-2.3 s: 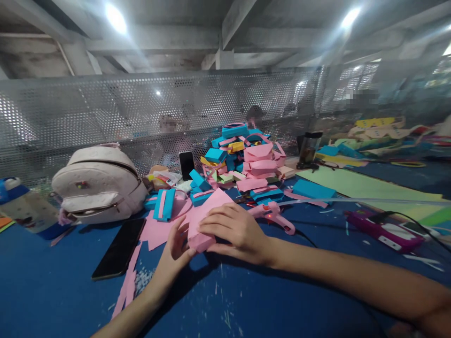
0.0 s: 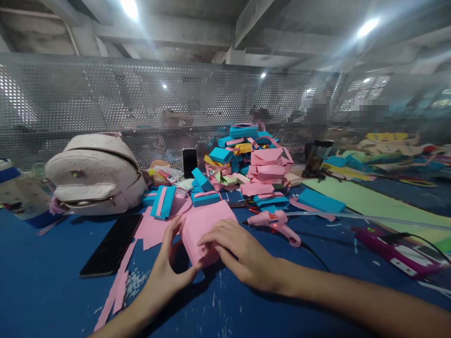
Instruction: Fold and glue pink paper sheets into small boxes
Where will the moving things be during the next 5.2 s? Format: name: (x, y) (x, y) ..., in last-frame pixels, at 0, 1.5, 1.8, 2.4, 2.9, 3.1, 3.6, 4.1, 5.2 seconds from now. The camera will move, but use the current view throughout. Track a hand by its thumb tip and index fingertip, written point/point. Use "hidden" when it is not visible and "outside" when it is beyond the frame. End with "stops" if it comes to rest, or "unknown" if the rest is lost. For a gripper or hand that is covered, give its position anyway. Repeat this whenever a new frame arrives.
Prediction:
pink folded paper box: (206, 232) (209, 231) (208, 232) (213, 224) (211, 221) (209, 226) (197, 234) (196, 231) (192, 231)
left hand: (200, 260)/(184, 218) (202, 260)/(186, 218) (202, 265)/(185, 220) (179, 264)/(211, 287) (190, 269)/(205, 253) (197, 255)/(196, 242) (197, 251)/(191, 265) (203, 258)/(196, 261) (198, 253)/(194, 260)
right hand: (218, 248)/(199, 247) (220, 251)/(197, 251) (220, 244)/(201, 243) (215, 226)/(217, 263) (211, 229)/(222, 258) (212, 237)/(225, 265) (209, 257)/(213, 265) (207, 255)/(210, 261) (211, 259)/(219, 266)

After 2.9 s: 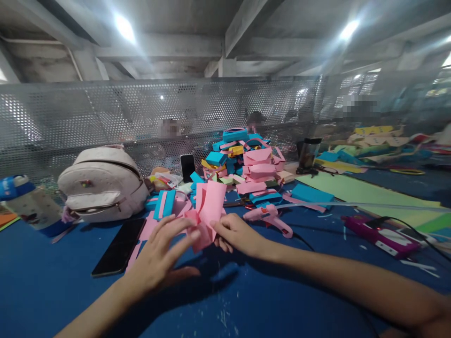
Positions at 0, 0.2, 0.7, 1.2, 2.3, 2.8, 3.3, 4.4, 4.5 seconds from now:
pink folded paper box: (206, 216) (204, 221) (194, 228) (194, 226) (191, 227) (189, 234) (194, 262) (207, 238) (207, 238)
left hand: (189, 259)/(200, 240) (194, 245)/(193, 233) (195, 241)/(190, 254) (200, 248)/(194, 251) (197, 245)/(194, 252) (190, 249)/(195, 242) (195, 282)/(205, 261) (190, 249)/(201, 240) (191, 249)/(199, 233)
right hand: (207, 223)/(217, 248) (207, 230)/(220, 254) (206, 249)/(210, 255) (204, 246)/(207, 252) (208, 250)/(215, 255) (201, 256)/(201, 250) (198, 267)/(201, 259) (204, 238)/(211, 238) (204, 238)/(211, 238)

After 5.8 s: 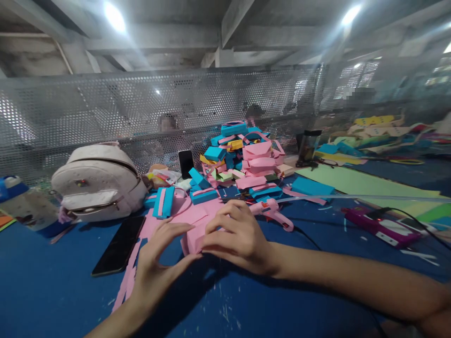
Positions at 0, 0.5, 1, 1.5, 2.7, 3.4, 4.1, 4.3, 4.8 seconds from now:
pink folded paper box: (203, 235) (203, 234) (205, 221) stops
pink hot glue gun: (270, 209) (270, 209) (270, 209) (268, 208) (233, 212) (232, 212) (235, 210) (237, 210) (241, 209)
left hand: (197, 252)/(191, 229) (198, 250)/(192, 228) (183, 240)/(183, 217) (182, 237)/(181, 213) stops
right hand: (205, 246)/(201, 243) (205, 244)/(206, 241) (248, 261)/(246, 261) (276, 222)/(274, 212) (230, 227)/(238, 234) (230, 226)/(240, 234) (234, 225)/(247, 235) (236, 223)/(248, 235) (241, 224)/(254, 235)

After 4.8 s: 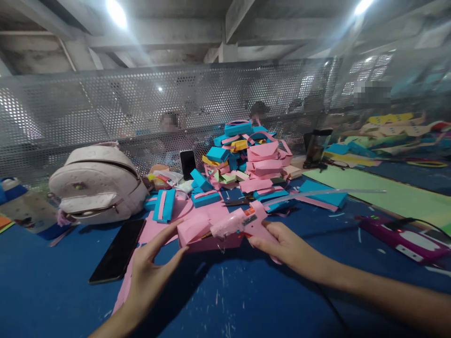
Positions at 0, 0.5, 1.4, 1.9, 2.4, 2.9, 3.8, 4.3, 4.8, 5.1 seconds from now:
pink hot glue gun: (247, 221) (253, 219) (257, 222) (259, 223) (257, 224) (268, 199) (268, 209) (275, 212) (279, 214) (279, 214)
right hand: (247, 237)/(260, 248) (252, 235)/(264, 247) (257, 238)/(261, 243) (258, 239)/(259, 242) (256, 241)/(256, 242) (265, 213)/(262, 224) (267, 219)/(263, 216) (274, 223)/(270, 220) (284, 252)/(285, 251) (233, 251)/(230, 231)

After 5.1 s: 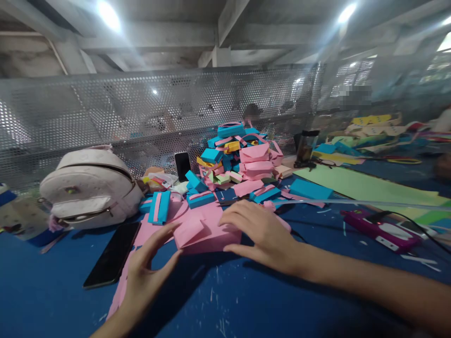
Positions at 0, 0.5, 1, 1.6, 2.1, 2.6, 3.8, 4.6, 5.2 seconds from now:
pink folded paper box: (206, 233) (202, 234) (205, 237) (204, 238) (203, 245) (203, 247) (203, 244) (203, 244) (205, 251)
left hand: (178, 249)/(173, 225) (177, 250)/(178, 231) (179, 255)/(183, 238) (180, 254)/(185, 240) (180, 257)/(184, 249) (181, 257)/(183, 252) (176, 256)/(179, 250) (174, 257)/(179, 250) (185, 263)/(189, 257)
right hand: (225, 248)/(222, 230) (213, 230)/(216, 231) (216, 233)/(217, 234) (215, 234)/(217, 235) (215, 240)/(216, 240) (215, 240)/(217, 241) (215, 235)/(216, 238) (216, 235)/(217, 237) (214, 249)/(215, 249)

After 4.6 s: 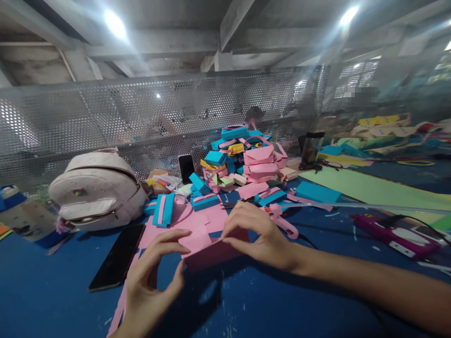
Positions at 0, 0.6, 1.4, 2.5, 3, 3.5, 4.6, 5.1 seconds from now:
pink folded paper box: (210, 247) (212, 254) (217, 264) (215, 262) (213, 253) (213, 252) (214, 246) (214, 246)
left hand: (181, 260)/(186, 253) (192, 266)/(196, 260) (197, 271)/(204, 259) (206, 272)/(195, 235) (204, 271)/(202, 247) (202, 266)/(200, 248) (198, 259)/(197, 243) (198, 258)/(197, 243)
right hand: (223, 238)/(225, 240) (221, 252)/(223, 252) (224, 259)/(223, 257) (224, 256)/(223, 255) (223, 254)/(221, 253) (222, 255)/(225, 257) (220, 248)/(223, 246) (224, 250)/(222, 249)

